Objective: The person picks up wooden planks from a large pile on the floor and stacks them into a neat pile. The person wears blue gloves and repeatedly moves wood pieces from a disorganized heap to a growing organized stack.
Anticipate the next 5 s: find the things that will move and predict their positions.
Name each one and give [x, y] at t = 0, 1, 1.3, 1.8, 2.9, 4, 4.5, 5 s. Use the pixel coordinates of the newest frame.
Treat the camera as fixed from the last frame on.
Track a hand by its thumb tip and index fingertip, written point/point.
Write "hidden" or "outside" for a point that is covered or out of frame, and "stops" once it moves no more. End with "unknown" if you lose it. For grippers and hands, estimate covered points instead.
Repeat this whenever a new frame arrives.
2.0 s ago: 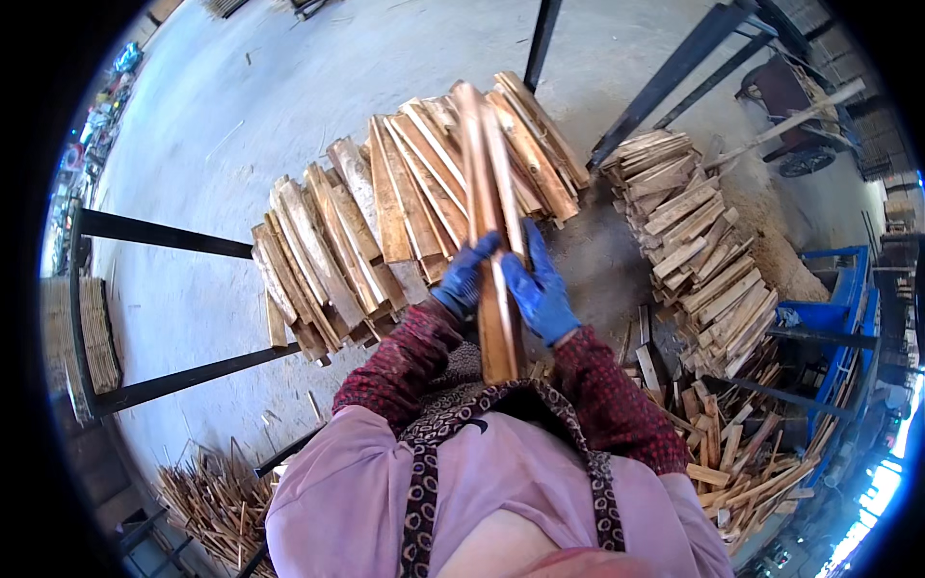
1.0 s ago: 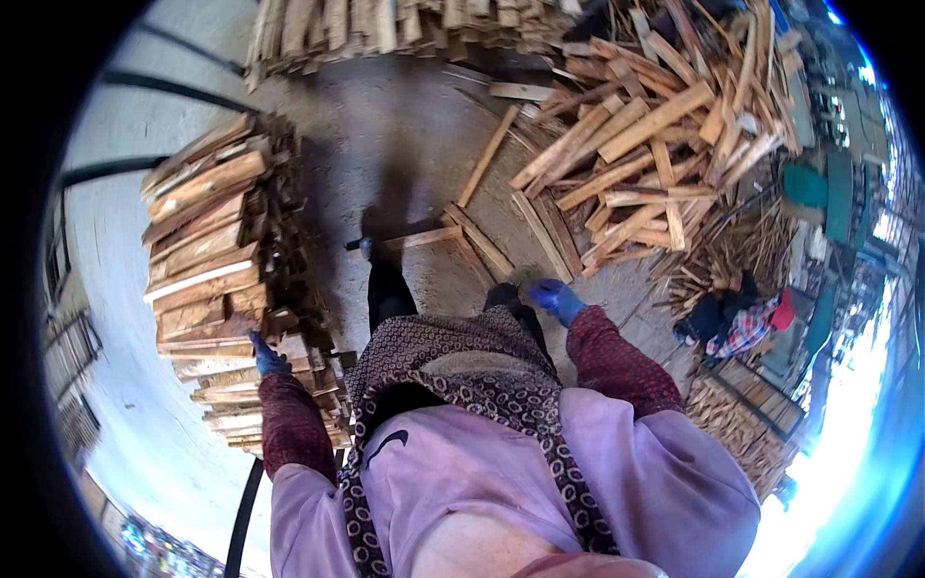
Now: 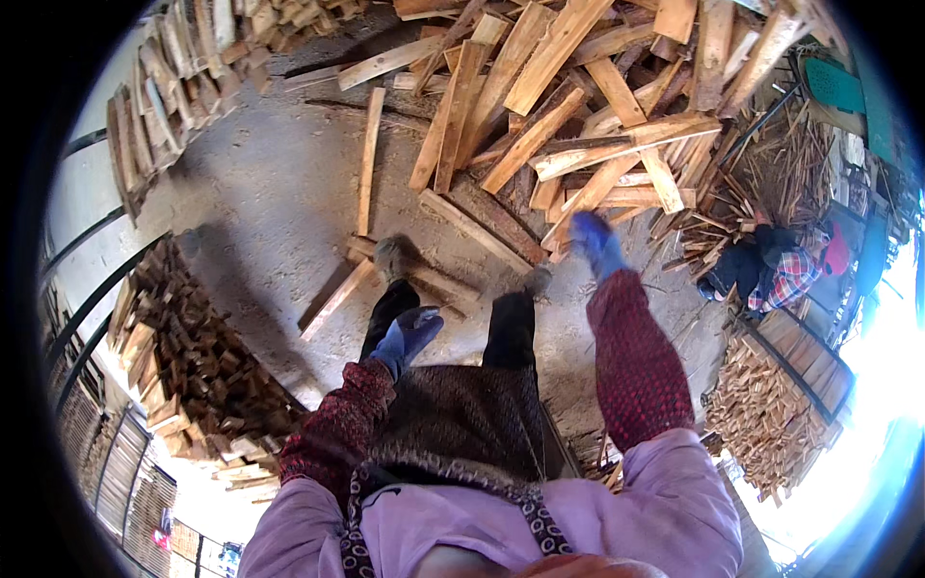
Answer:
bundle of wooden planks: hidden [475, 258] [494, 281] [484, 272] [489, 266] [460, 295] [450, 344] [287, 431]
wide pale plank: [640, 137] [640, 137] [640, 137] [640, 137] [603, 175] [628, 215] hidden hidden
left hand: [433, 324]/[433, 311] [474, 244]/[488, 252] [491, 267]/[494, 273] [477, 263]/[490, 273] [486, 275]/[487, 269] [460, 269]/[468, 273] [441, 353]/[451, 333] [269, 455]/[267, 427]
right hand: [585, 214]/[578, 215] [561, 231]/[561, 226] [557, 257]/[561, 246] [543, 241]/[536, 227] [592, 210]/[598, 203] [608, 220]/[619, 211] [458, 402]/[476, 343] [316, 487]/[285, 441]

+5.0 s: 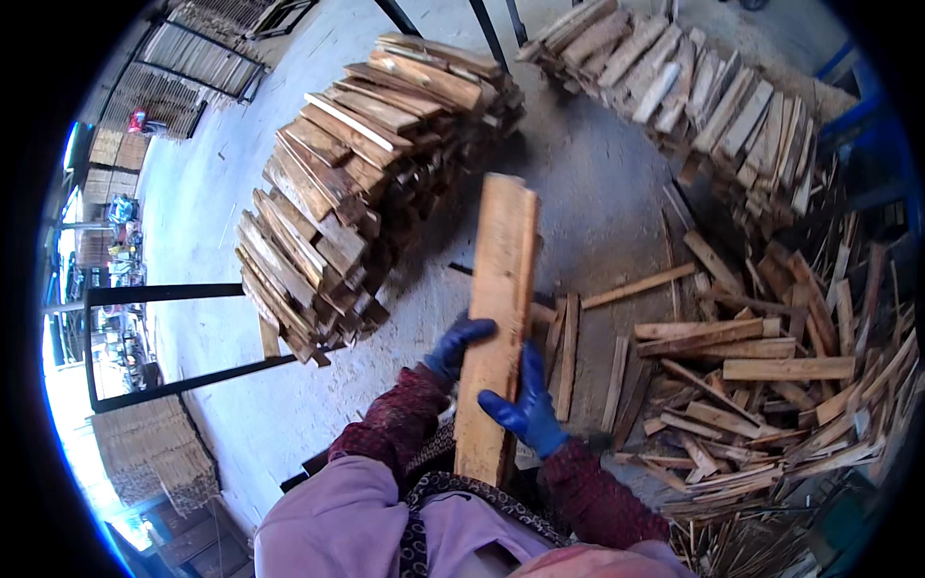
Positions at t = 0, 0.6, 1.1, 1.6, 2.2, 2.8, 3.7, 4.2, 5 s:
bundle of wooden planks: [497, 329] [404, 48] hidden hidden hidden hidden hidden hidden hidden
narrow greyish plank: [616, 383] [616, 383] [616, 383] [616, 383] [614, 368] [516, 303] stops
bundle of narrow planks: hidden hidden [653, 396] [654, 393] [636, 373] [638, 324] [626, 299] [654, 365] [684, 429]
bark-edged plank: hidden hidden hidden hidden hidden [729, 438] [729, 438] [729, 438] [703, 429]
left hand: [494, 324]/[507, 308] [515, 180]/[534, 183] [564, 427]/[565, 424] [590, 423]/[588, 423] [593, 399]/[585, 398] [599, 367]/[598, 366] [583, 324]/[591, 329] [619, 371]/[616, 376] [650, 441]/[639, 436]
right hand: [484, 396]/[527, 342] [568, 211]/[583, 207] [590, 475]/[588, 481] [631, 411]/[650, 417] [612, 395]/[628, 398] [691, 317]/[694, 324] [594, 375]/[601, 377] [719, 397]/[714, 396] [715, 424]/[709, 424]

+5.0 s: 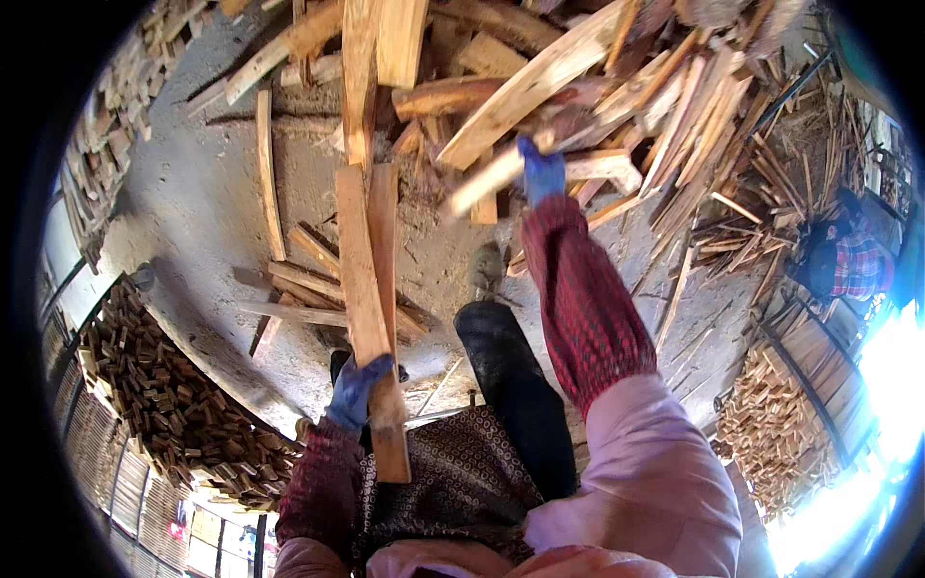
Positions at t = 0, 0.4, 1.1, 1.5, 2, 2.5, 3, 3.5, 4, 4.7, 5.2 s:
bundle of narrow planks: [371, 311] [423, 369] hidden hidden hidden hidden hidden hidden hidden hidden hidden
bark-edged plank: [528, 156] [489, 335] hidden hidden hidden hidden hidden hidden hidden hidden hidden
bundle of pale planks: hidden hidden hidden [185, 116] [94, 178] [96, 124] [207, 355] hidden hidden hidden hidden
left hand: [385, 359]/[387, 351] [401, 454]/[411, 420] unknown
right hand: [522, 134]/[525, 140] [628, 157]/[599, 130] outside unknown

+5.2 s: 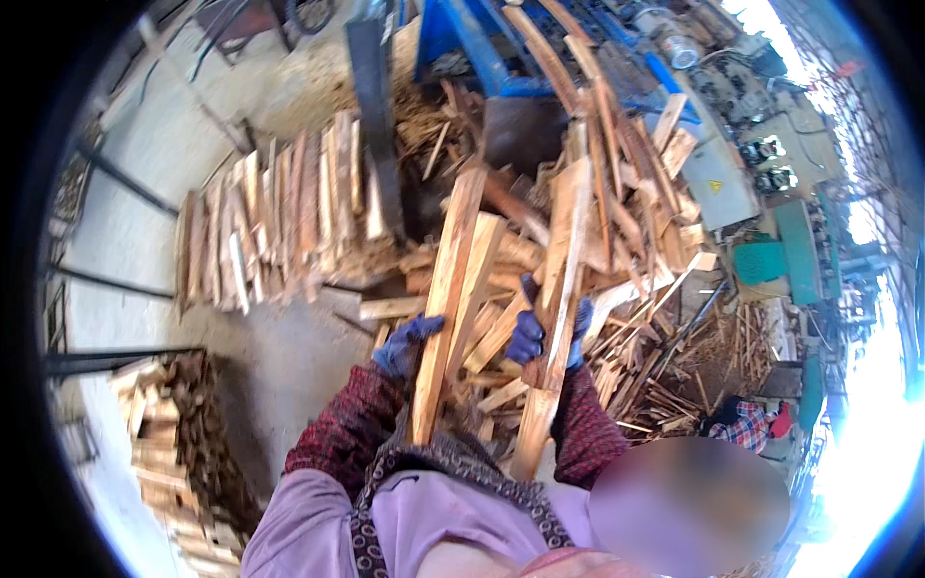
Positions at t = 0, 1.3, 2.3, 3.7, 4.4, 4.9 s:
bundle of pale planks: [452, 303] [124, 434] hidden hidden hidden hidden
wide tan planks: [556, 311] [247, 225] hidden hidden hidden hidden
long orange-brown plank: hidden hidden [626, 132] [567, 199] [414, 336] [354, 399]
left hand: [437, 317]/[450, 321] [134, 438]/[136, 437] [396, 402]/[398, 397] [279, 295]/[268, 299] [244, 292]/[242, 293] [296, 332]/[299, 329]
right hand: [592, 298]/[543, 278] [392, 369]/[402, 353] [630, 173]/[649, 161] [555, 250]/[552, 247] [390, 398]/[403, 397] [379, 397]/[401, 400]

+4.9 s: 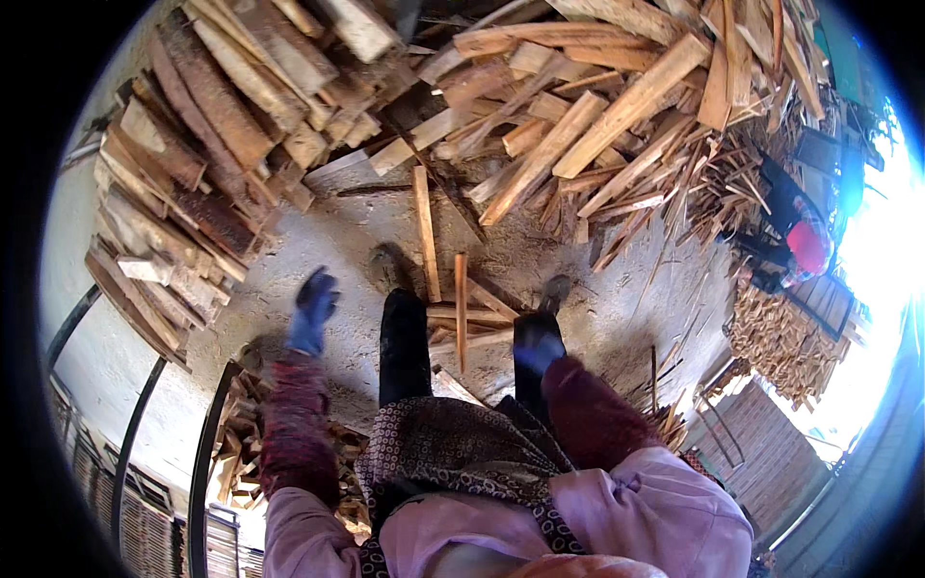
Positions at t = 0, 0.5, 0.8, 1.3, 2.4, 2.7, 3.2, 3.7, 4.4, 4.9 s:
bundle of reddish planks: [630, 105] [601, 156] [512, 247] [506, 249] [512, 305] [505, 295] [426, 298] [492, 331] [482, 412] [363, 555]
left hand: [324, 284]/[322, 270] [529, 266]/[512, 238] [506, 290]/[489, 265] [494, 296]/[488, 285] [498, 330]/[498, 336] [479, 326]/[487, 320] [416, 301]/[417, 296] [489, 335]/[489, 331] [463, 429]/[461, 410] [391, 552]/[379, 539]
right hand: [500, 294]/[519, 273] [564, 179]/[571, 166] [533, 170]/[553, 163] [559, 213]/[547, 208] [593, 221]/[587, 216] [533, 283]/[529, 262] [603, 150]/[576, 146] [538, 331]/[529, 332] [509, 415]/[504, 387] [420, 569]/[392, 541]

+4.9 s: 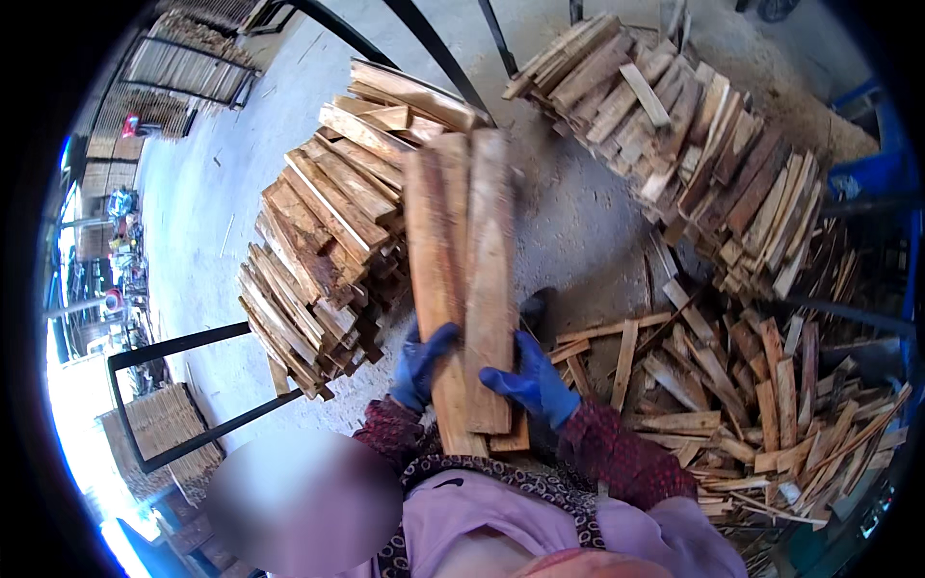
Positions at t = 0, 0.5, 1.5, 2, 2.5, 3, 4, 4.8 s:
bundle of reddish planks: [465, 289] [400, 103] hidden hidden hidden hidden hidden hidden
bundle of light planks: hidden hidden [601, 345] [577, 362] [607, 355] [596, 352] [610, 373] [623, 358]
whitish plank: [679, 380] [679, 380] [679, 380] [679, 380] [679, 380] [679, 380] [683, 380] [655, 382]
left hand: [453, 328]/[447, 310] [508, 205]/[504, 177] [590, 382]/[586, 380] [590, 344]/[587, 359] [614, 344]/[612, 354] [604, 326]/[608, 341] [614, 374]/[605, 380] [622, 367]/[617, 368]
right hand: [484, 374]/[498, 331] [524, 213]/[534, 203] [595, 390]/[605, 389] [596, 385]/[610, 373] [718, 379]/[718, 378] [667, 357]/[668, 356] [673, 389]/[675, 396] [701, 360]/[696, 356]

